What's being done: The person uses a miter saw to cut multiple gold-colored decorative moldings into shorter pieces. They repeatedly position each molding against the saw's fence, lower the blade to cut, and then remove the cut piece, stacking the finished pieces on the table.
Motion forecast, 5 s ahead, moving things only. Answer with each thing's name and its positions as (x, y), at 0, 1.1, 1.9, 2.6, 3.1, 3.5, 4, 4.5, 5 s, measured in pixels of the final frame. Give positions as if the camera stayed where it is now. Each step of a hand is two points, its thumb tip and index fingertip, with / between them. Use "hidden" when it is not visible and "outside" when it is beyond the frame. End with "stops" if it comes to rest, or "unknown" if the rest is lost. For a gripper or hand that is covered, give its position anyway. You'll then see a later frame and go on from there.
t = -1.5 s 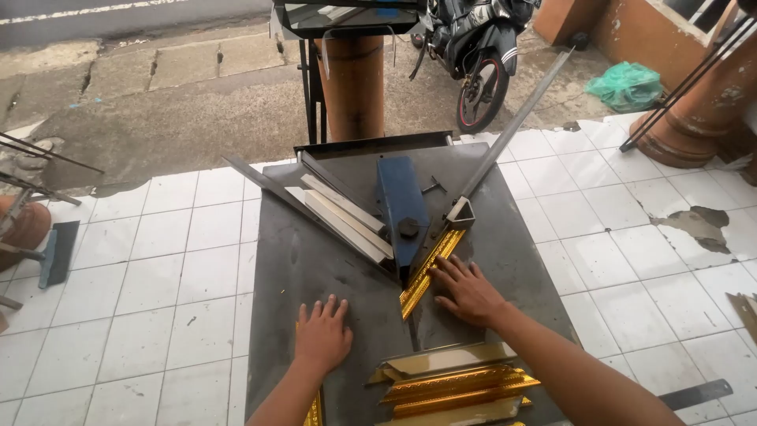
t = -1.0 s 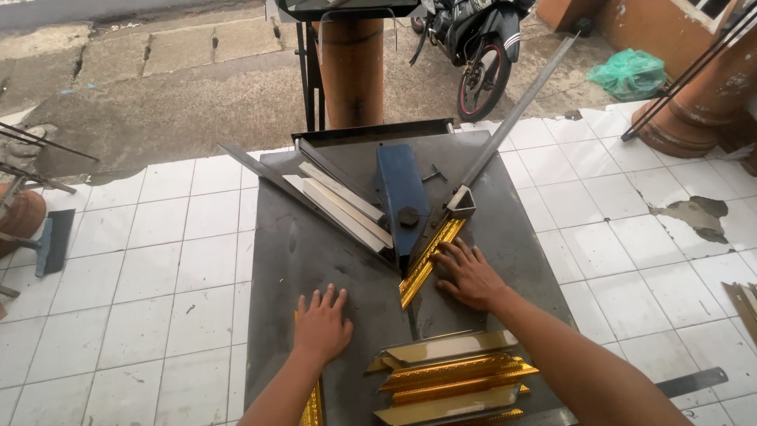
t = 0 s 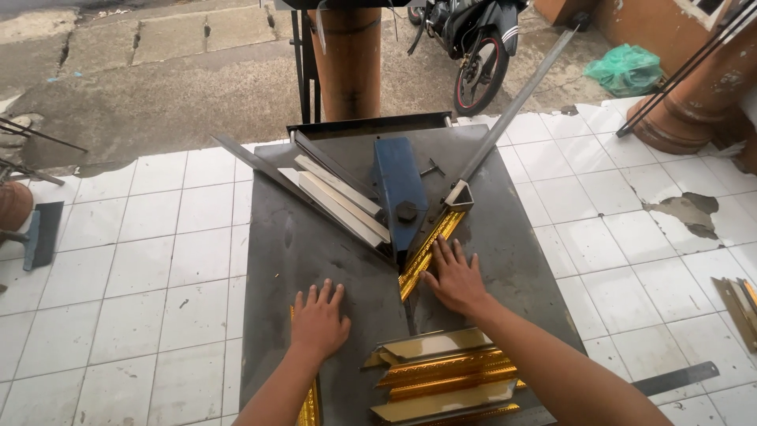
gold molding piece: (431, 254) (431, 248) (432, 242) (442, 275) (297, 345) (309, 345) stops
gold molding piece: (435, 342) (435, 342) (435, 342) (435, 342) (435, 342) (440, 343) (451, 343) (446, 341) (427, 330)
sliding miter saw table: (397, 277) (395, 263) (396, 259) (403, 278) stops
left hand: (346, 316)/(340, 285) (341, 312)/(339, 276) (345, 305)/(340, 272) (323, 314)/(319, 320) (270, 390)/(265, 369) (316, 373)/(303, 352) (366, 346)/(368, 332) (378, 335)/(378, 317) (385, 316)/(398, 329)
right hand: (418, 271)/(433, 239) (448, 266)/(422, 243) (449, 264)/(421, 240) (448, 285)/(445, 273) (301, 358)/(305, 343) (399, 362)/(398, 342) (404, 361)/(403, 355) (395, 364)/(399, 349) (401, 321)/(401, 313)

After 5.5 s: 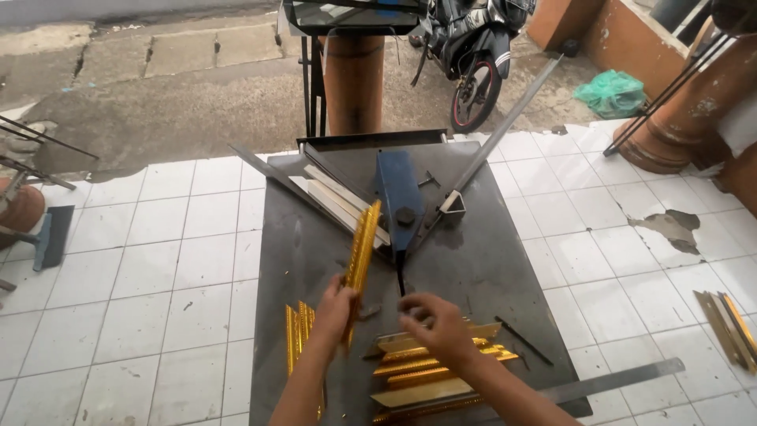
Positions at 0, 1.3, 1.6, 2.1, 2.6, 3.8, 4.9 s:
gold molding piece: (360, 266) (358, 258) (359, 259) (364, 260) (366, 260) (360, 231) (406, 290)
sliding miter saw table: (402, 275) (402, 275) (402, 275) (402, 275) (402, 275) (397, 240) (403, 272)
left hand: (352, 293)/(352, 277) (385, 300)/(379, 265) (385, 301)/(379, 263) (383, 301)/(376, 264) (384, 300)/(375, 263) (371, 264)/(371, 232) (408, 294)/(401, 293)
right hand: (401, 319)/(399, 306) (450, 282)/(456, 257) (452, 281)/(457, 257) (454, 282)/(456, 260) (454, 282)/(456, 259) (446, 250)/(447, 230) (436, 266)/(430, 272)

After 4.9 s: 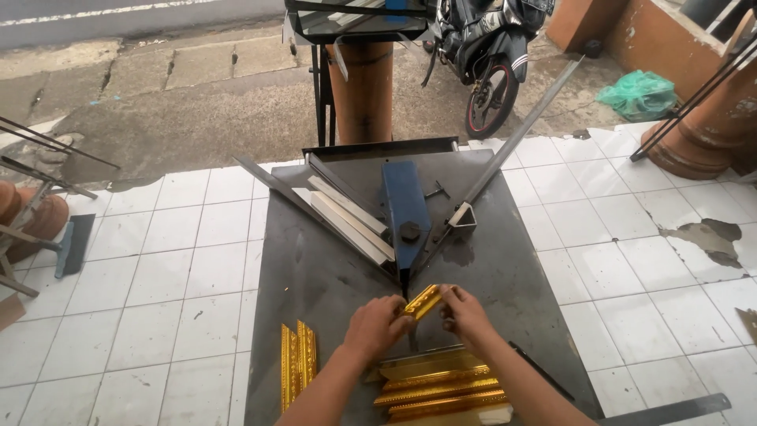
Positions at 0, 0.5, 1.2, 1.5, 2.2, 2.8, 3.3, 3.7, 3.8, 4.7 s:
gold molding piece: (410, 310) (425, 291) (429, 278) (435, 271) (435, 269) (432, 240) (441, 277) (472, 293) (468, 290) (287, 383)
sliding miter saw table: (407, 293) (407, 293) (407, 293) (407, 293) (407, 288) (403, 257) (408, 293) stops
left hand: (410, 318)/(403, 316) (349, 317)/(356, 291) (352, 321)/(355, 293) (351, 319)/(355, 293) (353, 320)/(356, 287) (348, 290)/(354, 263) (376, 339)/(352, 317) (372, 331)/(368, 334) (378, 326)/(378, 329) (278, 388)/(270, 379)
right hand: (441, 287)/(435, 293) (423, 318)/(426, 286) (428, 297)/(432, 269) (433, 290)/(436, 261) (450, 300)/(428, 269) (446, 270)/(423, 247) (451, 307)/(434, 279) (463, 306)/(446, 287) (464, 306)/(446, 289) (355, 348)/(360, 338)

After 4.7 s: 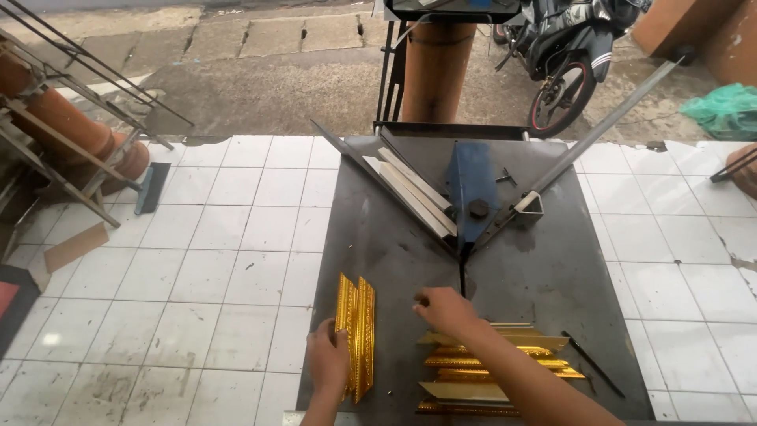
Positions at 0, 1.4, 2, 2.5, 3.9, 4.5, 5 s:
gold molding piece: (347, 328) (364, 320) stops
gold molding piece: (492, 331) (433, 244) (436, 266) (440, 268) (430, 246) (432, 246) (429, 214)
sliding miter saw table: (465, 275) (465, 275) (465, 275) (465, 275) (465, 275) (466, 265) (464, 230)
left hand: (342, 329)/(333, 320) (449, 296)/(441, 273) (442, 318)/(445, 296) (427, 333)/(418, 335) (437, 283)/(437, 249) (436, 280)/(438, 250) (438, 248)/(436, 220)
right hand: (415, 306)/(418, 300) (442, 279)/(430, 278) (484, 298)/(485, 287) (488, 301)/(488, 295) (512, 290)/(516, 269) (510, 285)/(517, 261) (504, 250)/(511, 229)

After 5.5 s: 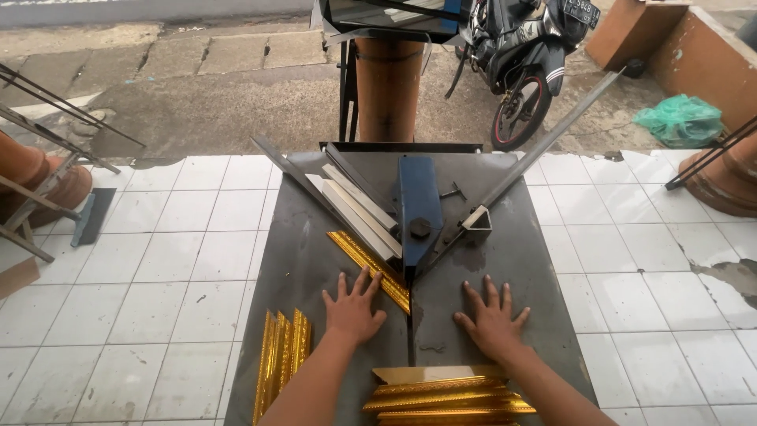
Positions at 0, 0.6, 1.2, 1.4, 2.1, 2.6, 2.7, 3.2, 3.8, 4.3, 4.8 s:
gold molding piece: (370, 271) (365, 323) (410, 325) (447, 298) (454, 326) (465, 316) (461, 317) (446, 296) stops
left hand: (386, 311)/(379, 272) (384, 331)/(382, 325) (419, 325)/(414, 317) (448, 292)/(448, 289) (463, 305)/(454, 295) (470, 301)/(461, 299) (450, 292)/(454, 302) (385, 334)/(373, 296) stops
right hand: (454, 315)/(465, 284) (445, 317)/(436, 311) (459, 292)/(456, 306) (486, 296)/(481, 311) (523, 311)/(528, 302) (467, 306)/(450, 315) (462, 312)/(450, 317) (472, 284)/(475, 287) (533, 311)/(529, 284) (490, 283)/(504, 302) (498, 306)/(494, 284)

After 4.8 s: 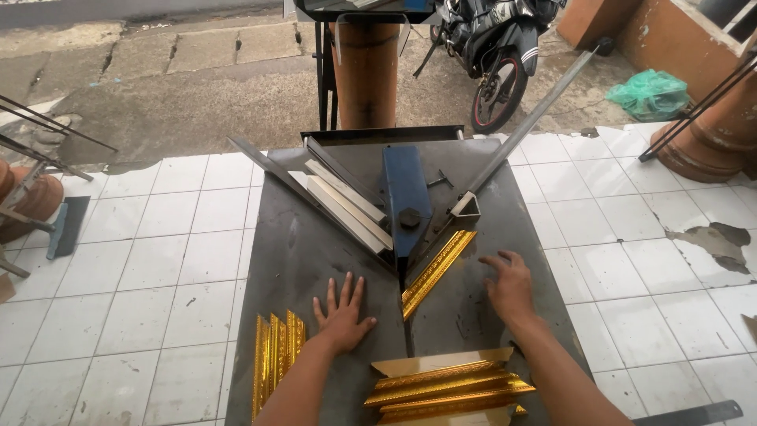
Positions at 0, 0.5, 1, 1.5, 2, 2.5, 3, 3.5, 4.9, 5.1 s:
gold molding piece: (436, 273) (438, 273) (456, 261) (429, 268) (434, 264) (435, 263) (433, 238) (433, 234) (272, 366) (271, 370)
sliding miter saw table: (403, 279) (403, 279) (403, 279) (403, 279) (403, 279) (403, 278) (401, 253) (402, 252) (400, 296) (400, 296)
left hand: (374, 318)/(361, 278) (374, 318)/(362, 278) (375, 319)/(362, 278) (374, 319)/(361, 279) (375, 319)/(362, 279) (375, 319)/(362, 279) (375, 291)/(362, 255) (374, 289)/(361, 253) (293, 389)/(264, 377) (293, 391)/(265, 391)
right hand: (487, 280)/(482, 259) (441, 292)/(443, 265) (450, 287)/(452, 263) (425, 298)/(425, 271) (432, 288)/(433, 265) (445, 292)/(425, 270) (451, 264)/(425, 249) (448, 267)/(424, 249) (354, 346)/(355, 340) (397, 385)/(399, 375)

